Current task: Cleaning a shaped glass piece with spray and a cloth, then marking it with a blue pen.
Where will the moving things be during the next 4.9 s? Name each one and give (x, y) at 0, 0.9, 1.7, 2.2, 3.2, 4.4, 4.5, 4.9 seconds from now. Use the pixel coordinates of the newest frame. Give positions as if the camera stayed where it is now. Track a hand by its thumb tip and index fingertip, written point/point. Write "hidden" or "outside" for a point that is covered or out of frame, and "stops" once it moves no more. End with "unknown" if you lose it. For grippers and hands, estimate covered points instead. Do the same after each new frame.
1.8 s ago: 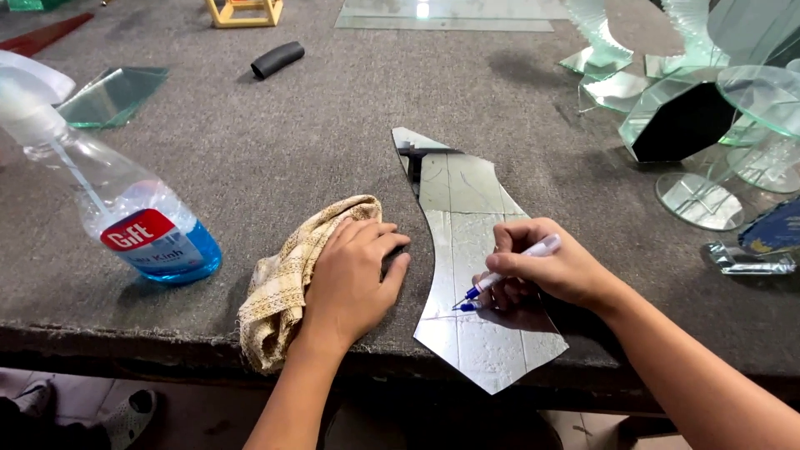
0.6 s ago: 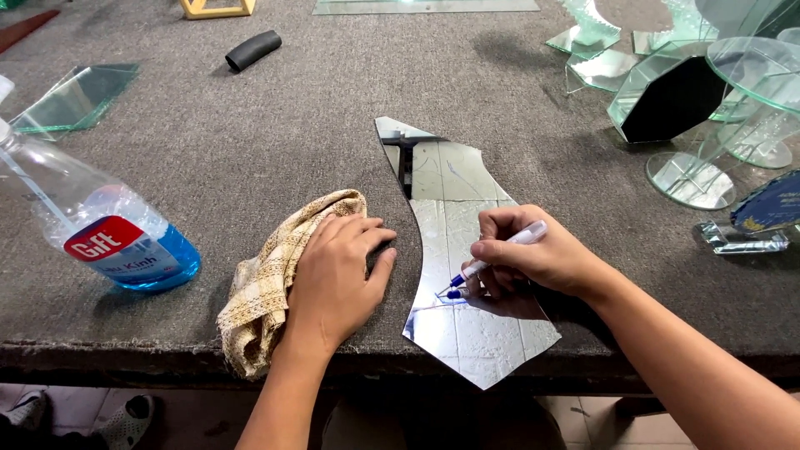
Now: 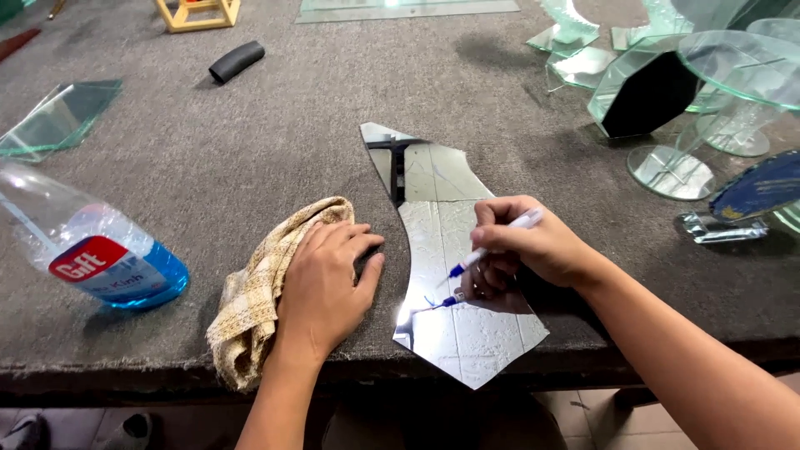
white pen with blue tip: (492, 246) (518, 256) (511, 258) (498, 267) (488, 247) (480, 230) (484, 239) (486, 243)
right hand: (464, 242)/(486, 254) (501, 250)/(511, 258) (495, 250)/(507, 269) (480, 264)/(493, 275) (467, 244)/(477, 254) (454, 229)/(464, 234) (454, 231)/(467, 243) (461, 237)/(473, 247)

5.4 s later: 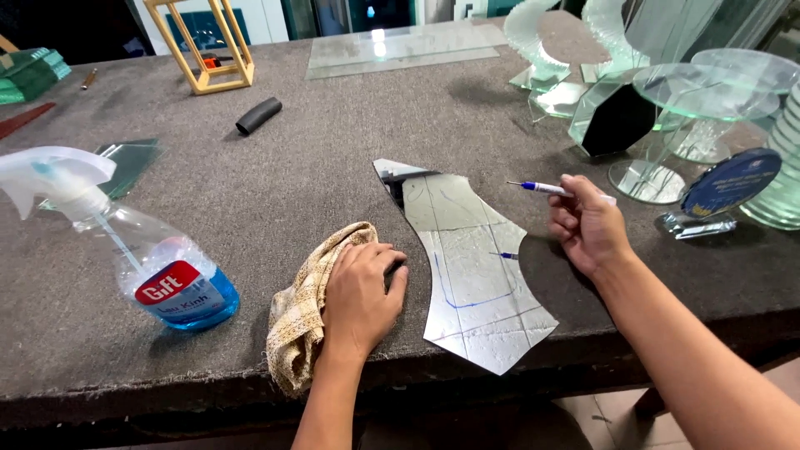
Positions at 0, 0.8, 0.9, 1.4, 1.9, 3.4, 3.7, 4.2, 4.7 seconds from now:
white pen with blue tip: (564, 191) (531, 201) (531, 201) (500, 248) (490, 238) (503, 211) (501, 206) (493, 208) (501, 215)
right hand: (564, 177)/(566, 191) (536, 189)/(542, 201) (540, 192)/(539, 195) (485, 243)/(495, 255) (480, 232)/(487, 239) (494, 203)/(500, 214) (490, 194)/(501, 215) (481, 195)/(497, 217) (492, 198)/(502, 215)

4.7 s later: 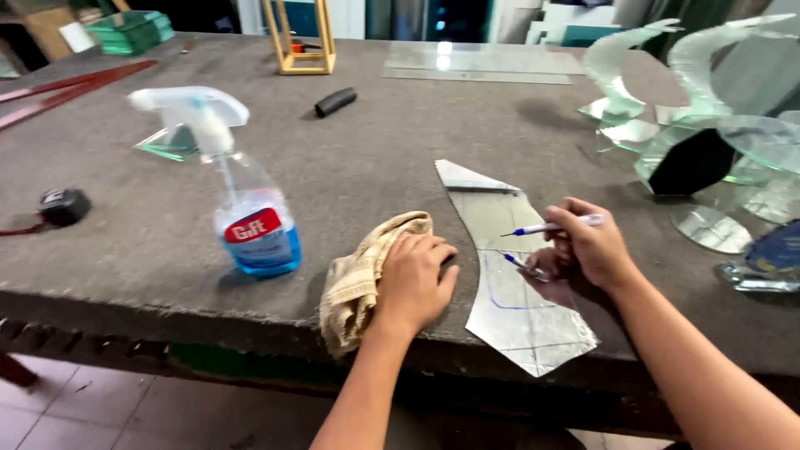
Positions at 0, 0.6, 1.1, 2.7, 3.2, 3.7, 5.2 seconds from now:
right hand: (547, 208)/(555, 226) (541, 215)/(549, 228) (536, 209)/(543, 221) (544, 212)/(551, 226) (561, 202)/(572, 220) (557, 206)/(564, 223) (533, 217)/(548, 235)

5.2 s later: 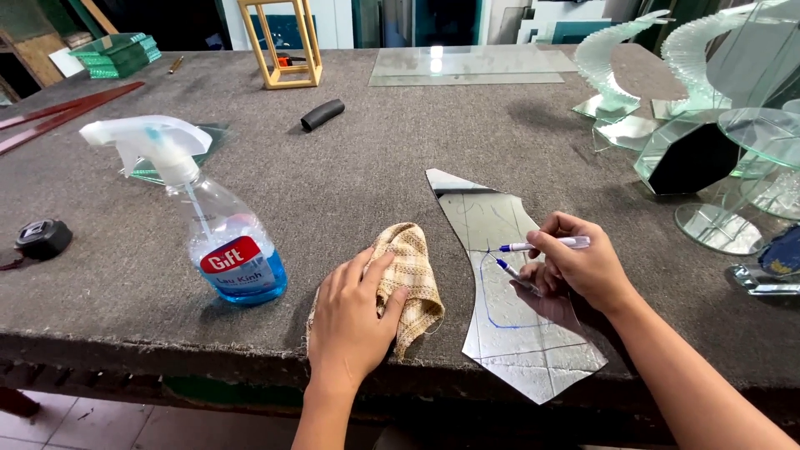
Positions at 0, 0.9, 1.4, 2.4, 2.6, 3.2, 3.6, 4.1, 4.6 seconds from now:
white pen with blue tip: (541, 245) (541, 215) (544, 226) (538, 228) (538, 226) (538, 226) (538, 226) (539, 224) (551, 218)
right hand: (527, 234)/(543, 253) (532, 227)/(535, 234) (533, 216)/(546, 231) (527, 218)/(537, 232) (526, 216)/(536, 231) (527, 216)/(537, 231) (527, 215)/(537, 232) (528, 215)/(536, 232) (539, 235)/(538, 233)

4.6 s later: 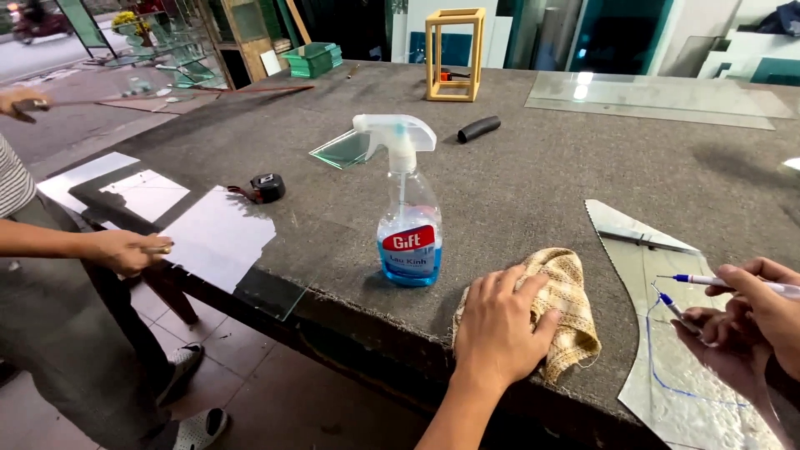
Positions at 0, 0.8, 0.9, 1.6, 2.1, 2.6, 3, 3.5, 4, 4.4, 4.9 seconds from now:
white pen with blue tip: (738, 284) (735, 259) (732, 260) (729, 259) (732, 257) (736, 260) (734, 261) (730, 265) (733, 267) (759, 270) (755, 264)
right hand: (715, 300)/(712, 297) (724, 246)/(733, 265) (721, 246)/(731, 264) (716, 246)/(727, 263) (721, 244)/(730, 263) (723, 246)/(730, 263) (720, 248)/(729, 266) (715, 252)/(725, 270) (720, 255)/(731, 273) (743, 254)/(759, 276) (739, 249)/(749, 269)

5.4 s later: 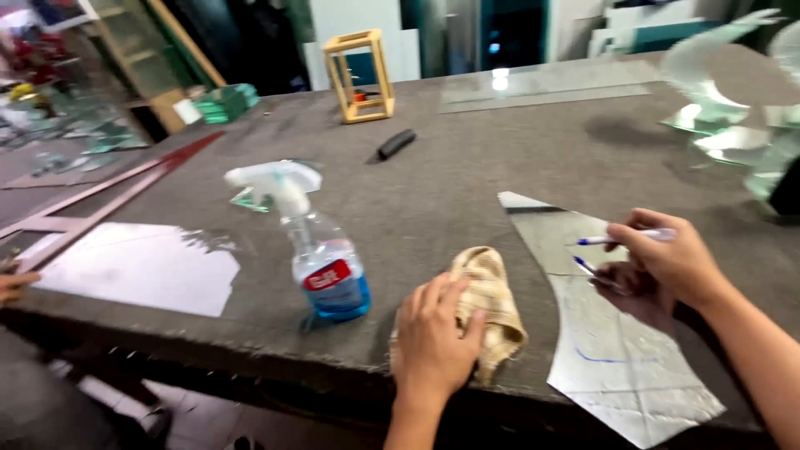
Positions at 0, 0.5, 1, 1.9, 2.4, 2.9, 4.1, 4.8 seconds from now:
right hand: (609, 228)/(617, 248) (611, 227)/(619, 246) (612, 227)/(623, 246) (607, 227)/(618, 242) (623, 222)/(636, 238) (620, 223)/(633, 239) (619, 253)/(629, 267) (628, 251)/(638, 270)

